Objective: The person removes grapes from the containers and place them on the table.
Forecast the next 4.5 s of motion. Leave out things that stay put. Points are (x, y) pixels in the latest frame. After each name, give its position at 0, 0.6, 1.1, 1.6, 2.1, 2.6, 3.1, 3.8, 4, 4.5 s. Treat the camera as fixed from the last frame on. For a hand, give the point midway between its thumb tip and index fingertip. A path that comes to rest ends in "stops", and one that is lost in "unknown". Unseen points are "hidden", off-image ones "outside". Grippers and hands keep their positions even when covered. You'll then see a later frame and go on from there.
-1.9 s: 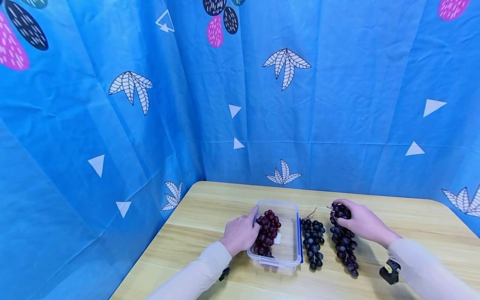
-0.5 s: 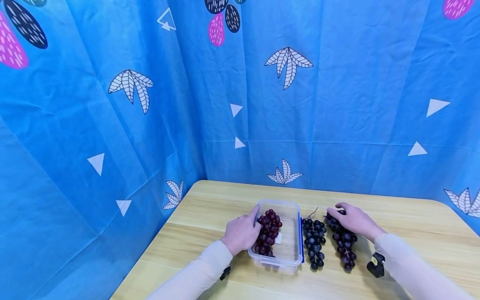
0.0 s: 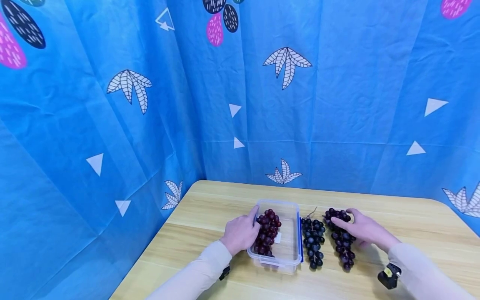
right hand: (338, 214) (337, 223) (337, 223) (338, 227) (338, 225) (338, 233) (332, 224) (291, 218) (279, 217) (265, 214)

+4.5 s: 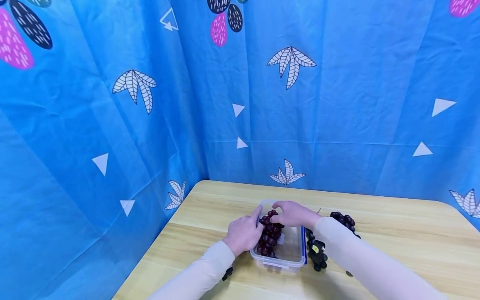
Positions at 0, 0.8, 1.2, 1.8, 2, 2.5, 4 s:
red grape bunch: (270, 233) (270, 233) (270, 235) (270, 235) (271, 233) (273, 230) (302, 214)
right hand: (268, 214) (261, 215) (260, 217) (264, 216) (266, 216) (272, 216) (296, 194)

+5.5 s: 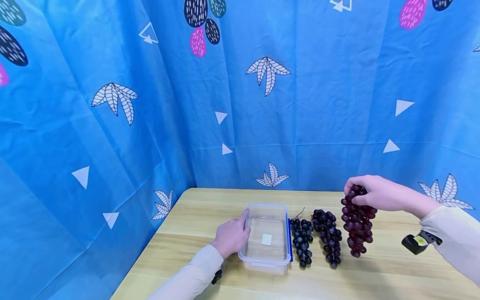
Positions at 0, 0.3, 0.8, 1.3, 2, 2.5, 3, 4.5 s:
red grape bunch: (358, 219) (371, 229) (384, 244) (369, 238) (361, 235) (359, 237) (361, 235) hidden
right hand: (346, 200) (359, 210) (369, 221) (358, 217) (348, 210) (341, 206) (340, 205) unknown

